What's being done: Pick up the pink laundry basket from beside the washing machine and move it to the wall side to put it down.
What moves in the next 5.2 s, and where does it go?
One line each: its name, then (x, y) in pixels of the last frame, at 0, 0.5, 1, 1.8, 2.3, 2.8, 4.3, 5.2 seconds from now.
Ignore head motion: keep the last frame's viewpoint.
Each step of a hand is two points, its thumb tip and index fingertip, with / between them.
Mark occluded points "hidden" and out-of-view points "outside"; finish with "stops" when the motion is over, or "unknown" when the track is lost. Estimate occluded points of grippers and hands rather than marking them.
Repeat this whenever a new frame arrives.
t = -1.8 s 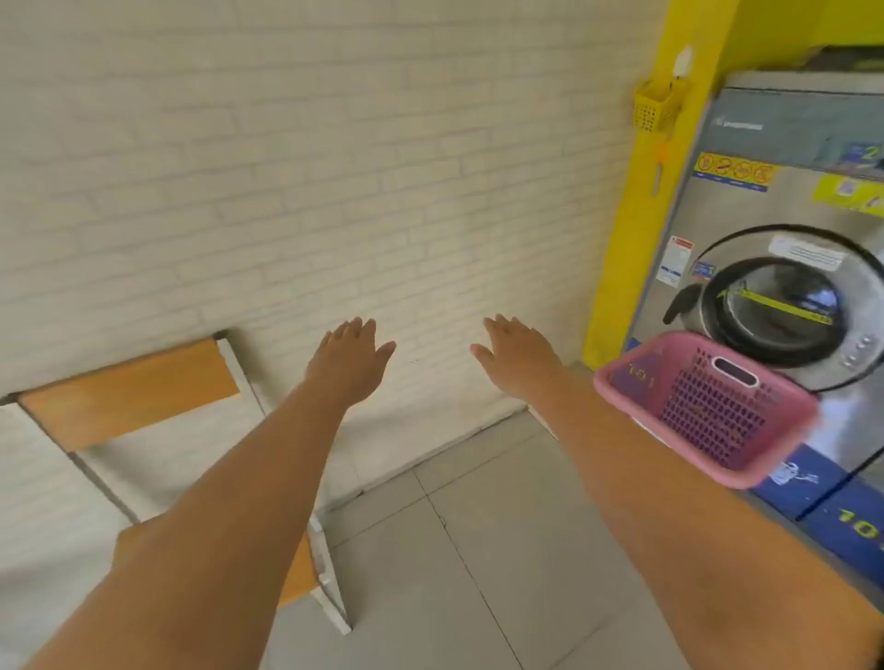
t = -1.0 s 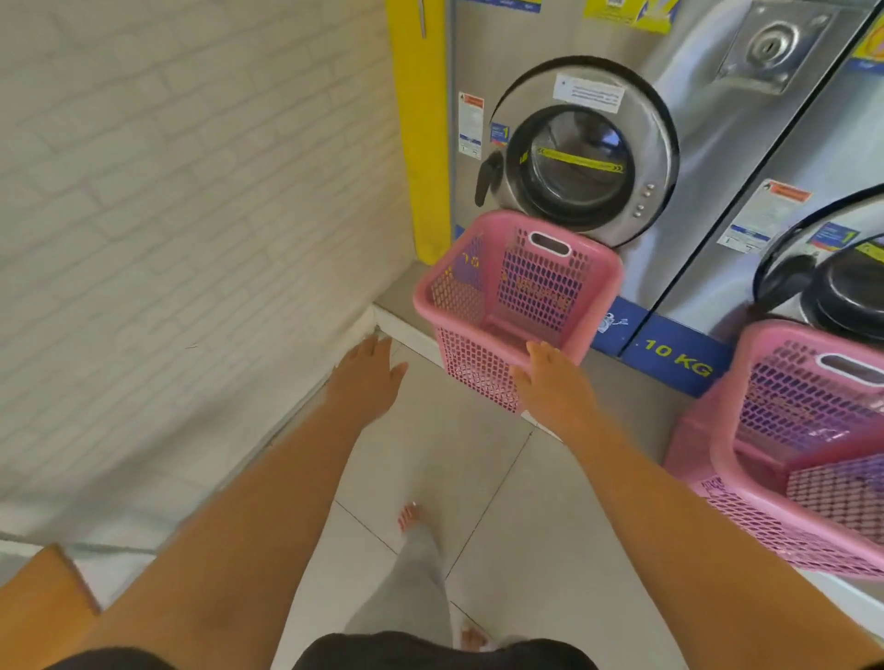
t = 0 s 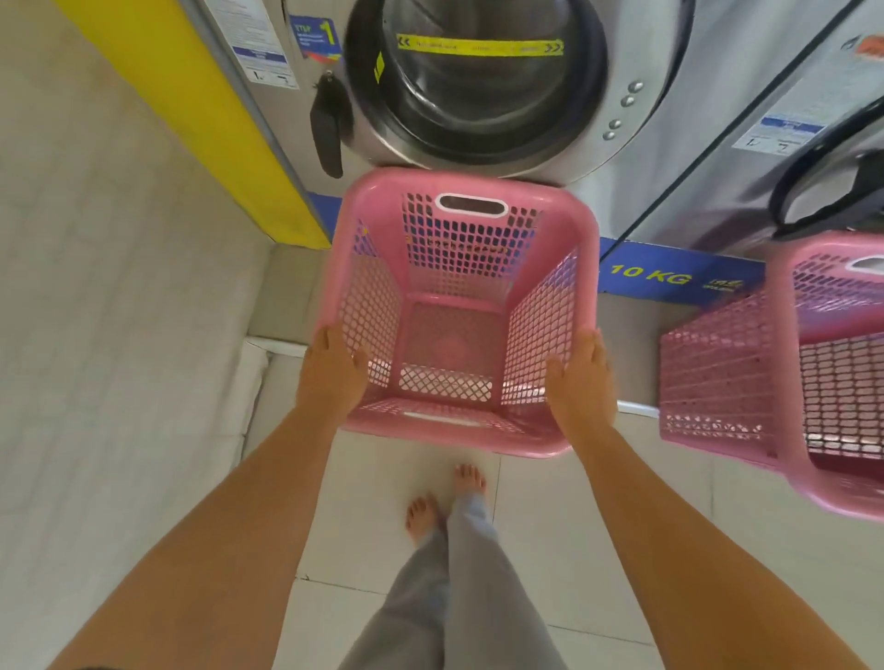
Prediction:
pink square laundry basket: (456, 312) (459, 315) (457, 338) (312, 489) (233, 652) outside (208, 653) (208, 653)
left hand: (360, 349)/(337, 327) (344, 301)/(325, 261) (334, 328)/(313, 288) (129, 648)/(69, 639) outside outside outside outside
right hand: (555, 357)/(588, 328) (567, 319)/(596, 280) (574, 336)/(590, 285) (380, 431)/(350, 379) (218, 608)/(162, 581) (177, 659)/(114, 654) outside outside/(666, 667)

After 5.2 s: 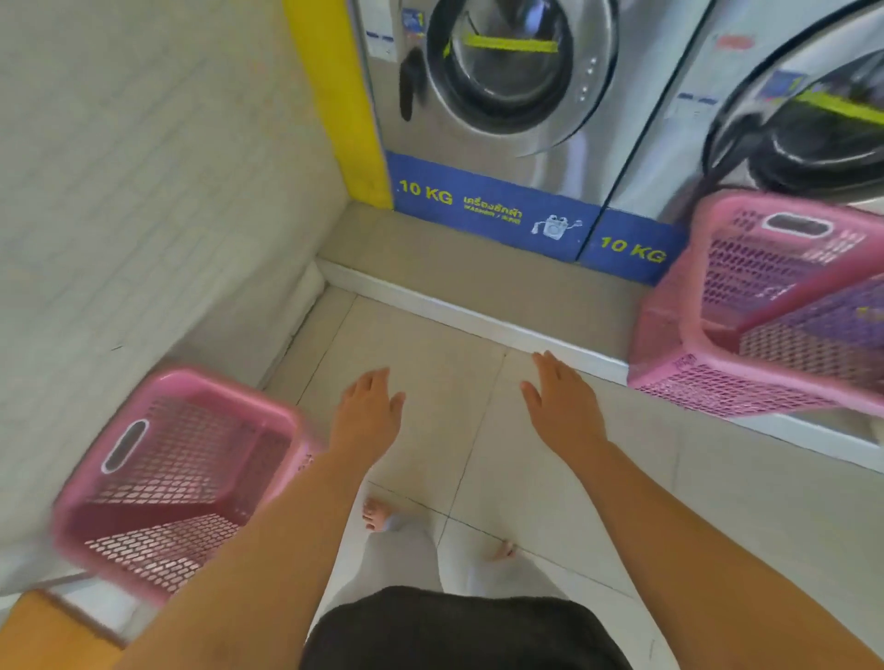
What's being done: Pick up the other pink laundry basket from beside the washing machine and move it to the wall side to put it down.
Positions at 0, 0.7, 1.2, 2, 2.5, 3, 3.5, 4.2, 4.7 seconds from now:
pink square laundry basket: (767, 304) (767, 304) (767, 304) (715, 341) (724, 344) (648, 343) (525, 350) (345, 320) (137, 303)
left hand: (400, 390)/(383, 366) (687, 325)/(672, 299) (736, 279)/(714, 258) (703, 272)/(680, 243) (698, 274)/(678, 244) (613, 312)/(582, 285) (460, 376)/(417, 358) (237, 402)/(175, 412) outside
right hand: (526, 383)/(539, 355) (837, 391)/(860, 377) outside outside outside (818, 288)/(834, 240) (641, 267)/(637, 216) (419, 215)/(404, 165) (262, 198)/(238, 133)

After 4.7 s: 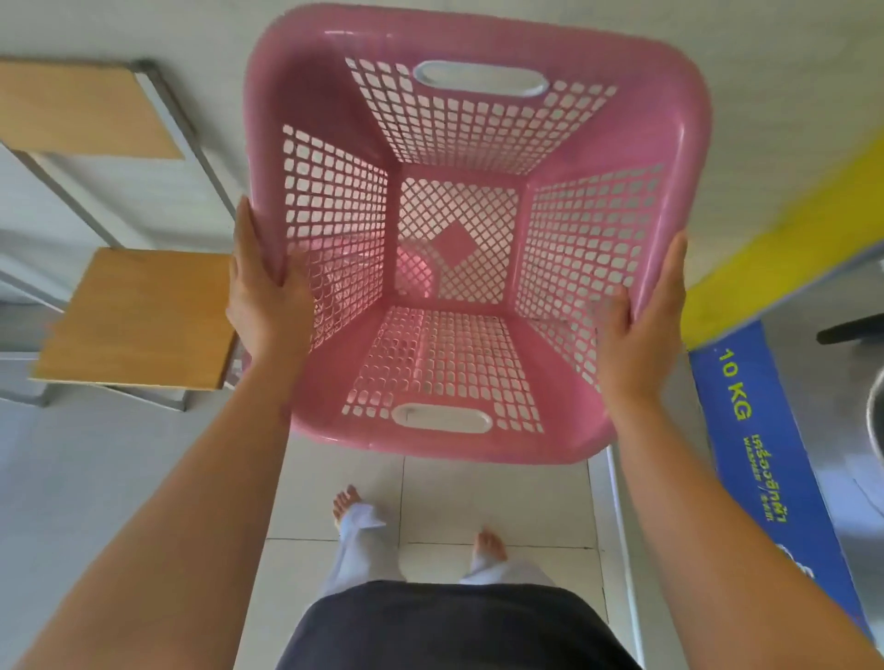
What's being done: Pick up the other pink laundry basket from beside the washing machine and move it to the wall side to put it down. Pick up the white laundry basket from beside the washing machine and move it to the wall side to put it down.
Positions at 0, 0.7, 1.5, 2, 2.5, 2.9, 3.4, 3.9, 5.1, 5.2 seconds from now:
pink square laundry basket: (467, 238) (294, 274) (341, 303) (345, 322) stops
left hand: (292, 247)/(236, 203) (144, 256)/(108, 214) (249, 288)/(233, 263) (275, 313)/(264, 301) (276, 312)/(274, 298) (265, 349)/(272, 329) (359, 489)/(381, 458) outside outside outside
right hand: (623, 296)/(685, 244) (411, 283)/(438, 238) (413, 300)/(431, 271) (405, 318)/(419, 296) (387, 331)/(409, 312) (383, 438)/(414, 419) outside outside unknown

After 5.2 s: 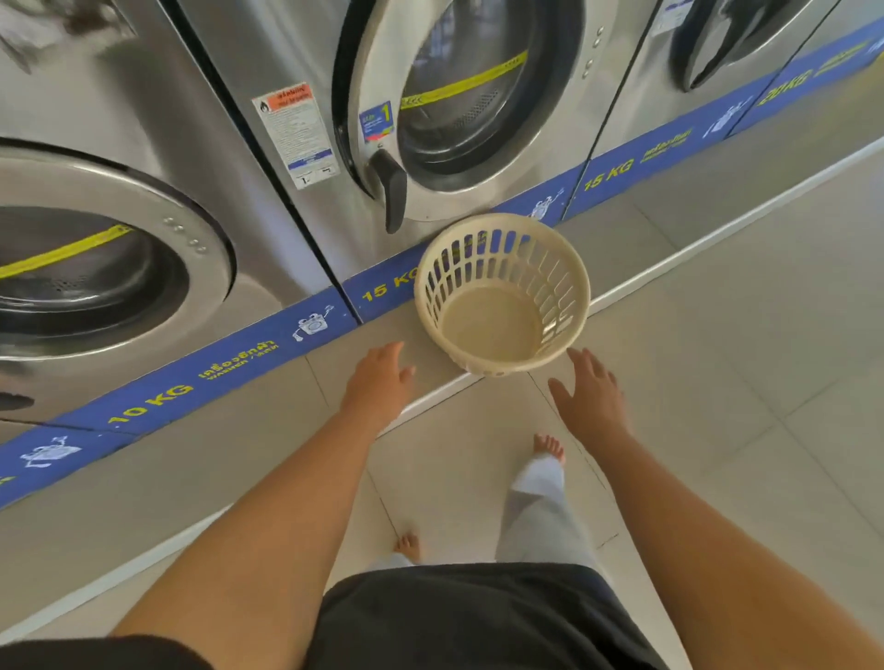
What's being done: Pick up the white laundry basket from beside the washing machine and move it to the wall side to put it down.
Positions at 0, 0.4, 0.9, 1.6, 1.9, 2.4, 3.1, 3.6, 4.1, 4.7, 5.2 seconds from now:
white round laundry basket: (501, 294) (501, 294) (501, 294) (502, 294) (490, 311) (416, 419) outside outside outside outside outside
left hand: (409, 365)/(397, 341) (471, 311)/(451, 308) (454, 312)/(427, 311) (438, 329)/(413, 309) (419, 348)/(402, 321) (318, 526)/(285, 493) outside outside outside outside outside
right hand: (553, 381)/(571, 351) (600, 288)/(604, 267) (569, 263)/(577, 241) (576, 267)/(567, 236) (568, 274)/(554, 244) (505, 343)/(475, 309) (218, 598)/(141, 591) outside outside outside outside

